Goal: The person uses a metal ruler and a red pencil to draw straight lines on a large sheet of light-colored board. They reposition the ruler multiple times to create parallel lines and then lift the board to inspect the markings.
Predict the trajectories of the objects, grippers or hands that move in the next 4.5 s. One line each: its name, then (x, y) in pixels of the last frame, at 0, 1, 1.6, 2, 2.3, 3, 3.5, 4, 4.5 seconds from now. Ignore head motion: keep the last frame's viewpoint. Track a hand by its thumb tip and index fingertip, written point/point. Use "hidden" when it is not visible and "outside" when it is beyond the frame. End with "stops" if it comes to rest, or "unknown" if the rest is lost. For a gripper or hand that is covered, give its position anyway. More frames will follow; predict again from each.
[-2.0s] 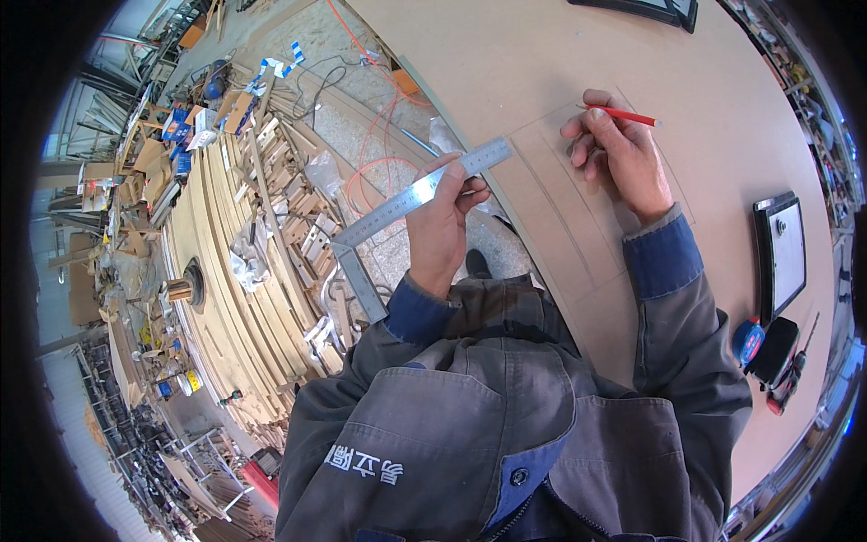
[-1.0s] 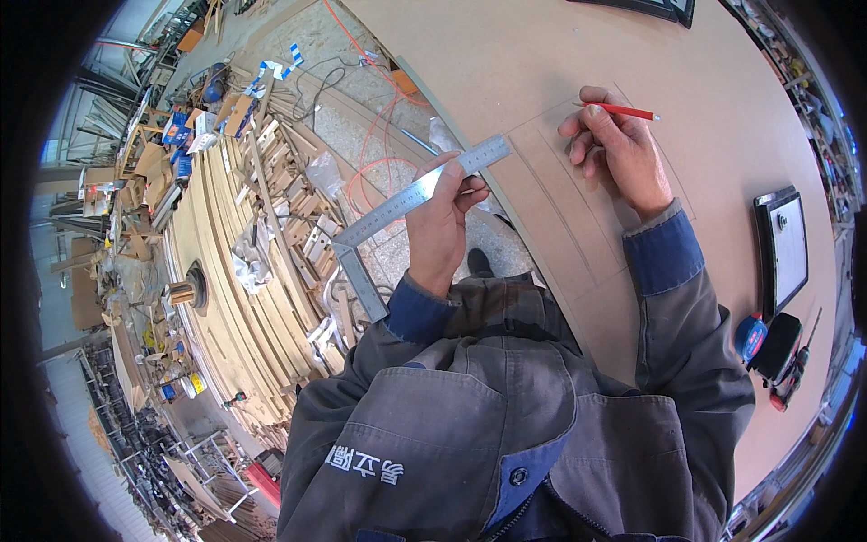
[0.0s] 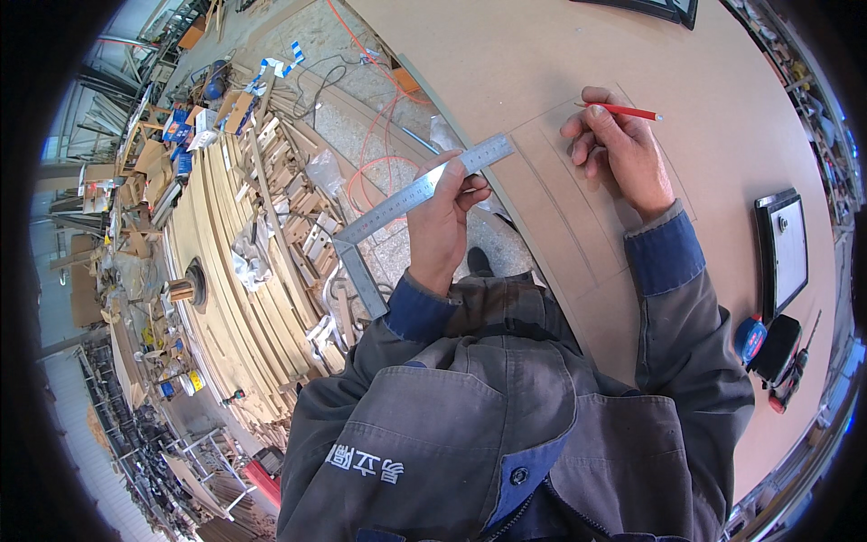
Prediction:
red carpenter pencil: (620, 110) (620, 111) (624, 130) (624, 130) (624, 130) (624, 130) (624, 130) (625, 129) (582, 142)
right hand: (591, 103)/(579, 94) (590, 106)/(576, 96) (586, 112)/(575, 100) (587, 113)/(575, 100) (586, 113)/(574, 101) (586, 114)/(574, 102) (586, 113)/(574, 101) (587, 109)/(573, 102) (542, 137)/(534, 144)

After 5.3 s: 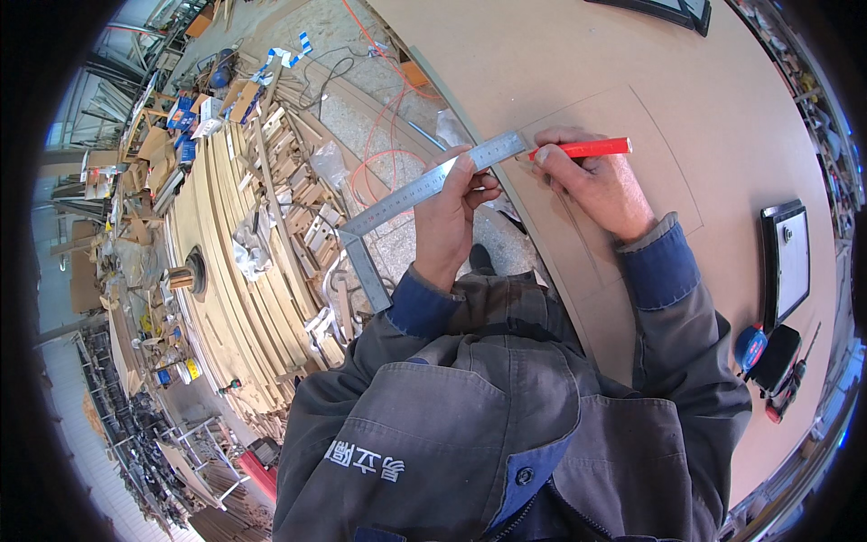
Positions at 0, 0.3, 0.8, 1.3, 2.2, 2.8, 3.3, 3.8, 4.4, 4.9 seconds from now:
metal L-shaped square ruler: (413, 194) (413, 194) (414, 194) (418, 194) (412, 199) (412, 200) (418, 204) (423, 211) (426, 222) (432, 223)
left hand: (460, 159)/(470, 149) (461, 159)/(469, 149) (462, 161)/(469, 149) (464, 159)/(472, 148) (455, 165)/(464, 154) (447, 168)/(458, 159) (452, 174)/(464, 165) (461, 184)/(474, 176) (465, 198)/(479, 188) (475, 202)/(491, 191)
right hand: (542, 154)/(535, 146) (543, 154)/(536, 145) (545, 154)/(538, 147) (549, 143)/(542, 148) (551, 146)/(544, 147) (551, 147)/(543, 148) (552, 146)/(544, 146) (555, 145)/(546, 147) (559, 137)/(548, 146) (560, 136)/(549, 143)

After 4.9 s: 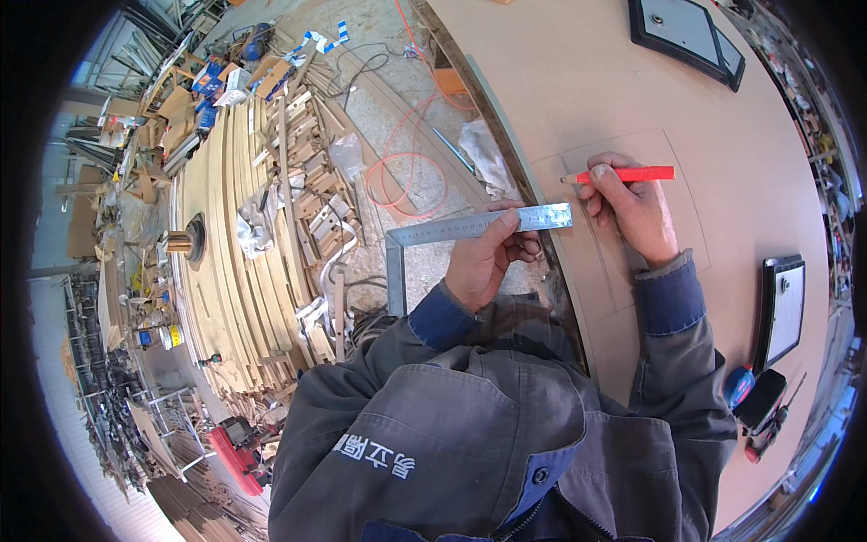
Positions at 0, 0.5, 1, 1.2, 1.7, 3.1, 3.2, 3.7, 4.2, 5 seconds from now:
metal L-shaped square ruler: (461, 228) (464, 235) (471, 251) (473, 252) (479, 252) (451, 270) (460, 275) (474, 286) (469, 295) (444, 447)
red carpenter pencil: (620, 175) (622, 173) (621, 171) (624, 170) (624, 167) (621, 142) stops
left hand: (506, 214)/(521, 207) (519, 232)/(531, 227) (525, 249)/(539, 246) (528, 248)/(541, 244) (524, 247)/(539, 244) (507, 266)/(520, 256) (524, 281)/(536, 269) (544, 342)/(551, 334) (507, 345)/(515, 337) (521, 472)/(527, 462)
right hand: (596, 166)/(584, 171) (598, 165)/(585, 170) (599, 161)/(588, 168) (602, 159)/(589, 166) (601, 156)/(590, 167) (670, 185)/(653, 185) (676, 252)/(658, 246) (545, 414)/(539, 405) (535, 422)/(538, 398) (540, 477)/(528, 460)

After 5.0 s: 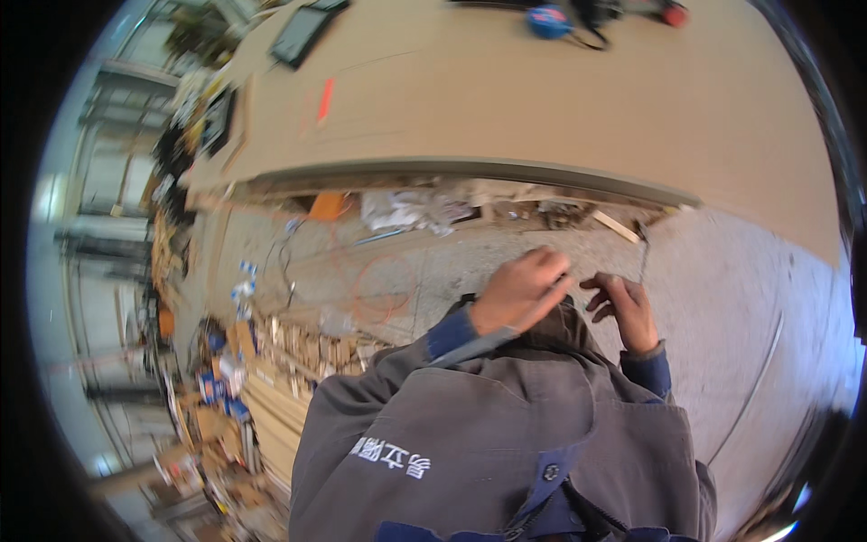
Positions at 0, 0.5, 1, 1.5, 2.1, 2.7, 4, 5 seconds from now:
metal L-shaped square ruler: (485, 343) (580, 311) (587, 341) (591, 370) (453, 305) (411, 266) (398, 252) (397, 253)
long aluminum profile: (474, 168) (474, 168) (484, 159) (415, 216) (416, 248) (450, 277) (457, 311) (456, 312)
left hand: (570, 285)/(561, 273) (465, 231)/(464, 208) (290, 157)/(317, 157) (242, 216)/(259, 204) (381, 272)/(339, 222) (395, 299)/(372, 229) (391, 324)/(402, 259) (389, 326)/(401, 258)
right hand: (611, 275)/(590, 282) (611, 246)/(596, 259) (658, 309)/(641, 302) (662, 335)/(648, 320) (448, 266)/(446, 268) (430, 273)/(414, 249) (416, 258)/(407, 234) (409, 257)/(406, 237)

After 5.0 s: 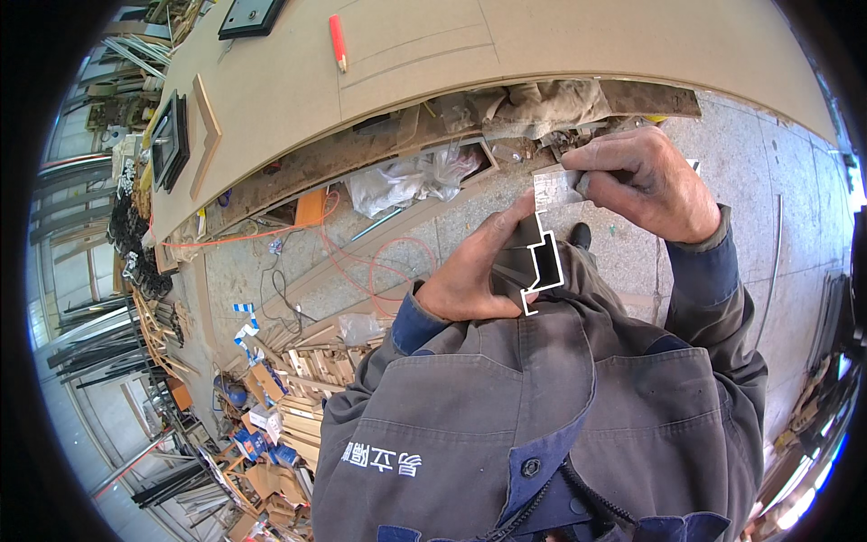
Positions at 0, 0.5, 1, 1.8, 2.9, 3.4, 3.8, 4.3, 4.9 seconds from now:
metal L-shaped square ruler: (561, 187) (559, 190) (546, 237) (532, 242) (525, 240) (526, 233) (522, 231) (522, 230) (517, 226)
long aluminum profile: (542, 263) (541, 263) (513, 236) (511, 223) (508, 218) (509, 215) (507, 212) (506, 213) (502, 208)
left hand: (532, 296)/(537, 200) (531, 295)/(534, 197) (520, 283)/(511, 178) (519, 285)/(506, 182) (519, 283)/(505, 180) (518, 277)/(504, 178) (516, 275)/(503, 178) stops
right hand: (588, 186)/(567, 163) (589, 187)/(567, 164) (583, 227)/(560, 202) (567, 233)/(543, 207) (560, 230)/(537, 211) (560, 221)/(542, 205) (555, 222)/(539, 204) stops

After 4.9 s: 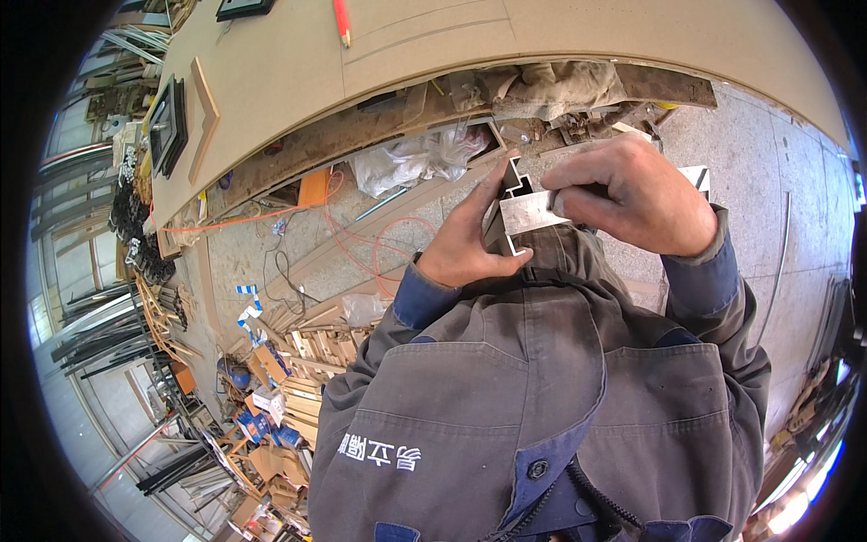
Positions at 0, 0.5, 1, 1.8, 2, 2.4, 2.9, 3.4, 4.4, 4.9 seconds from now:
metal L-shaped square ruler: (534, 211) (518, 194) (508, 187) (511, 191) (511, 192) (626, 168) (610, 199) (602, 203) (643, 198) (646, 148)
long aluminum profile: (515, 191) (500, 179) (494, 175) (496, 179) (496, 178) (488, 192) (470, 185) (451, 185) (471, 160) (483, 79)
left hand: (527, 256)/(513, 156) (520, 248)/(502, 158) (515, 244)/(491, 159) (515, 246)/(491, 166) (517, 247)/(492, 166) (506, 237)/(486, 147) (499, 216)/(468, 138) (472, 189)/(426, 146) (293, 194)/(311, 179) (256, 155)/(287, 139)
right hand: (571, 203)/(556, 187) (551, 178)/(525, 165) (540, 172)/(521, 166) (539, 178)/(522, 172) (540, 177)/(523, 170) (606, 130)/(586, 128) (619, 205)/(611, 208) (611, 211)/(604, 214) (648, 180)/(634, 171) (673, 101)/(652, 87)

